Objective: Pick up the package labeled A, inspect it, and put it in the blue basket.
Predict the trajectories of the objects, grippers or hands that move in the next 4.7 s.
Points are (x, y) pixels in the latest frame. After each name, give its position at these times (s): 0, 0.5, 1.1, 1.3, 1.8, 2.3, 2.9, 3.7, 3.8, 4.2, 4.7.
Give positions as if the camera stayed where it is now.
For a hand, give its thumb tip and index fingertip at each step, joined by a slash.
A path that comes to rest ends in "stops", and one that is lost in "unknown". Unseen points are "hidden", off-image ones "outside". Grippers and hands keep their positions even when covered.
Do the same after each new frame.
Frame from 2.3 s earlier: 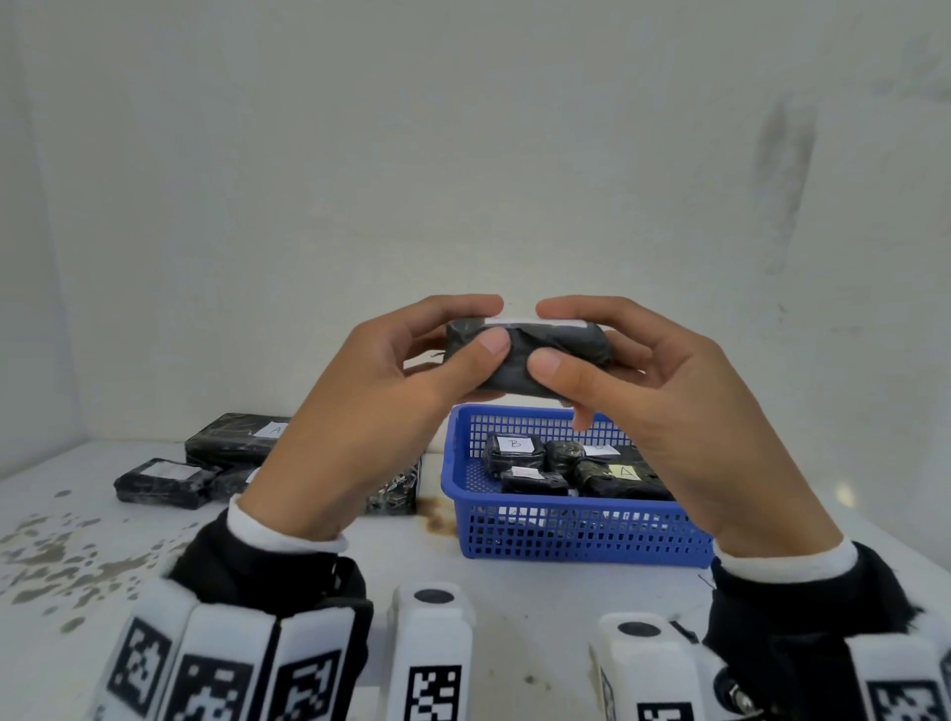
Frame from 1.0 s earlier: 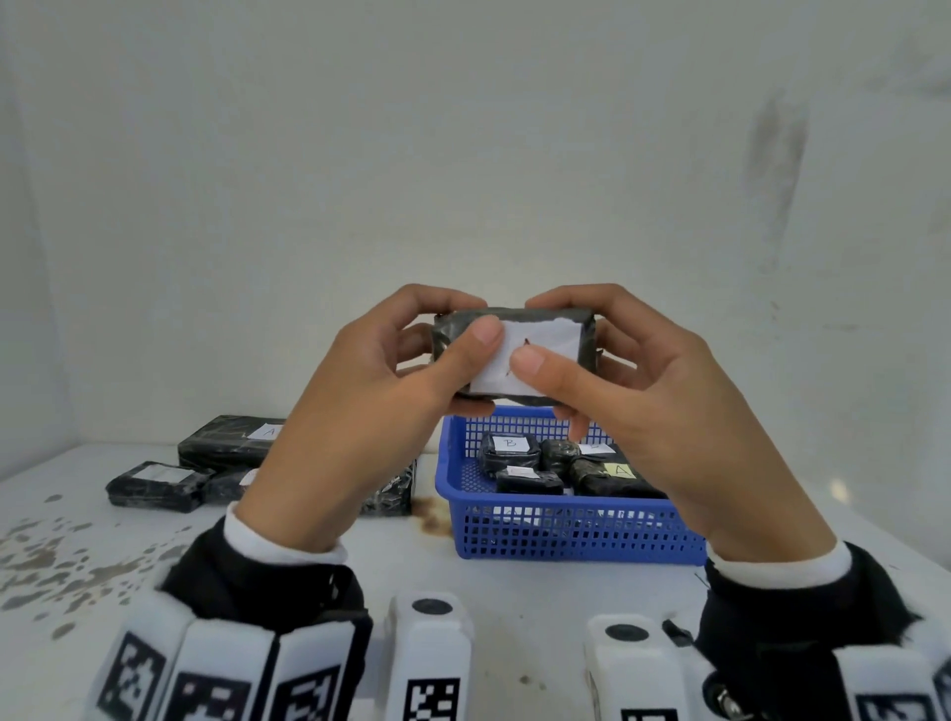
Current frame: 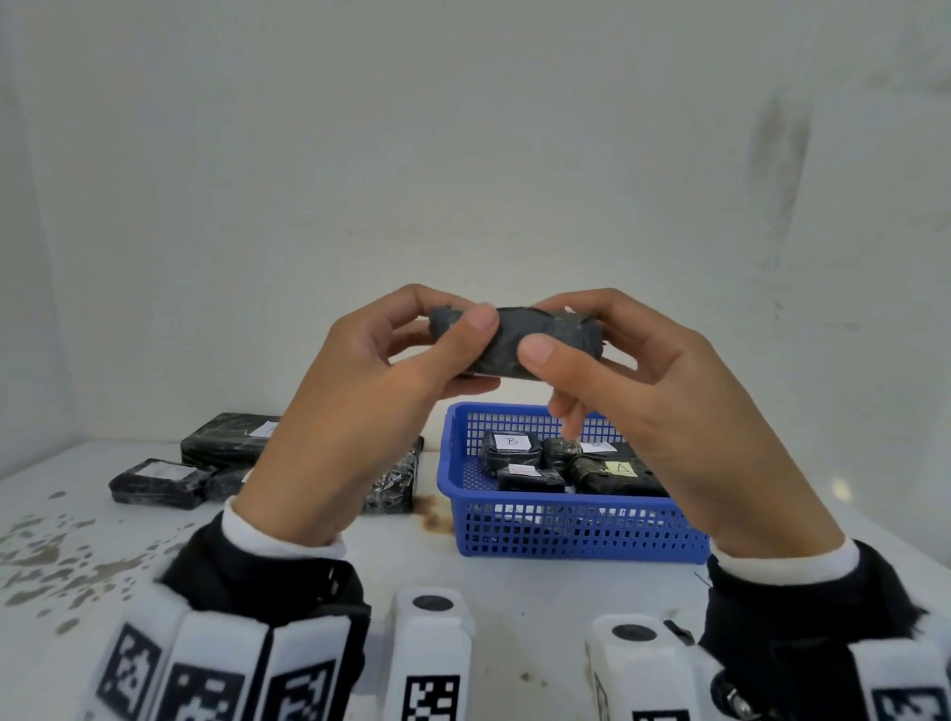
small black package labeled A: (516, 342) (516, 342) (510, 340) (512, 346) (527, 372) (524, 355) (522, 350) (512, 338) (515, 341) (513, 358) (522, 367)
left hand: (523, 312)/(498, 337) (509, 331)/(481, 275) (492, 316)/(497, 304) (503, 313)/(497, 315) (526, 357)/(528, 270) (544, 358)/(535, 290) (499, 317)/(537, 297) (499, 329)/(502, 327) (504, 326)/(508, 325) (503, 322)/(511, 316) (499, 324)/(520, 328)
right hand: (540, 363)/(526, 332) (537, 350)/(535, 281) (525, 365)/(519, 317) (529, 355)/(515, 329) (546, 333)/(540, 343) (542, 314)/(501, 326) (544, 349)/(507, 315) (524, 366)/(532, 265) (527, 360)/(531, 261) (533, 348)/(523, 278) (535, 352)/(532, 293)

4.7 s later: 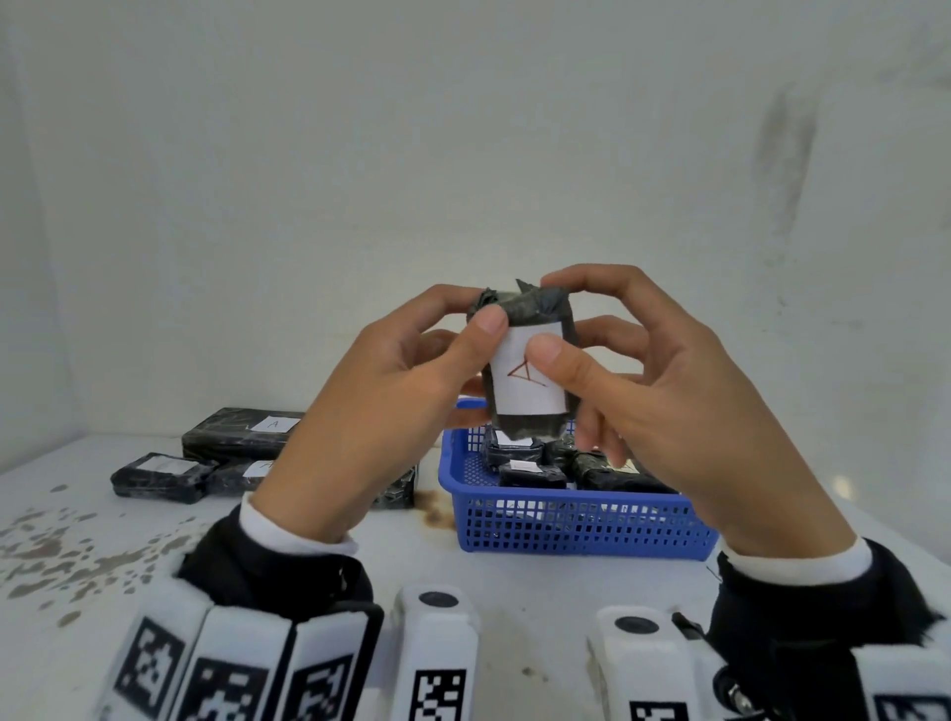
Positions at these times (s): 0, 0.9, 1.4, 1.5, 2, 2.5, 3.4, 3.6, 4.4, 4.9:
small black package labeled A: (526, 360) (509, 356) (510, 337) (506, 348) (522, 378) (510, 346) (481, 326) (490, 330) (519, 408) (493, 445)
left hand: (503, 316)/(524, 321) (492, 293)/(501, 349) (502, 335)/(489, 270) (503, 333)/(502, 280) (510, 327)/(530, 302) (503, 288)/(531, 305) (457, 321)/(460, 249) (476, 331)/(479, 294) (499, 363)/(502, 361) (423, 427)/(428, 411)
right hand: (540, 344)/(537, 285) (515, 358)/(516, 347) (520, 365)/(533, 251) (516, 369)/(522, 254) (523, 328)/(518, 300) (539, 312)/(542, 288) (523, 329)/(522, 298) (524, 345)/(529, 303) (531, 410)/(545, 415) (498, 447)/(503, 427)

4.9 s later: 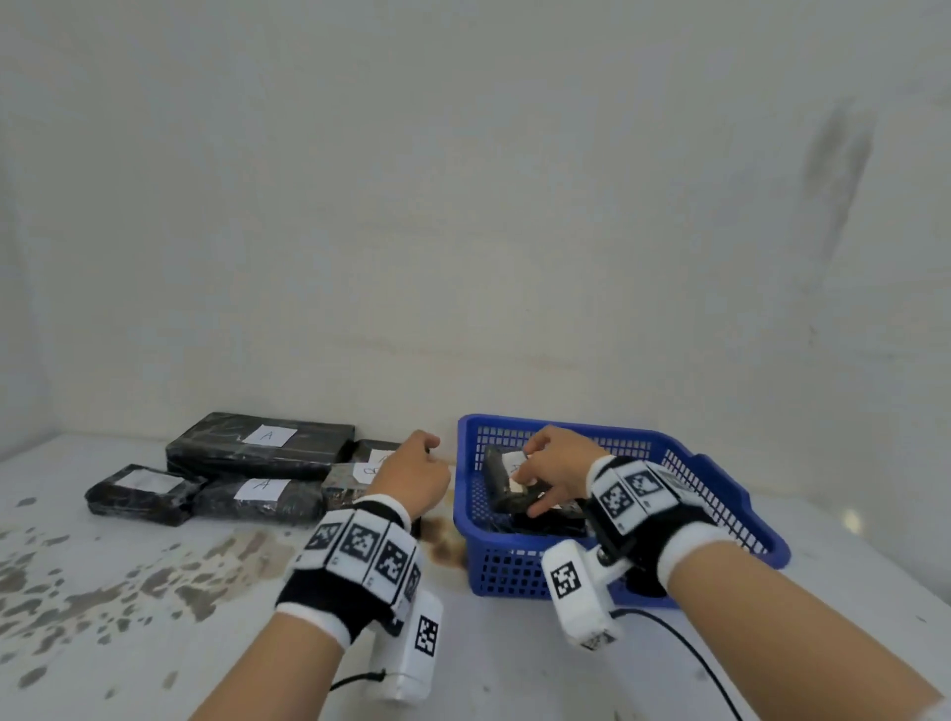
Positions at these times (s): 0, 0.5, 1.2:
small black package labeled A: (511, 479) (495, 494) (502, 510)
left hand: (438, 459)/(441, 438) (468, 473)/(459, 442) (467, 472)/(456, 444)
right hand: (517, 483)/(522, 459) (497, 489)/(497, 474) (491, 492)/(502, 482)

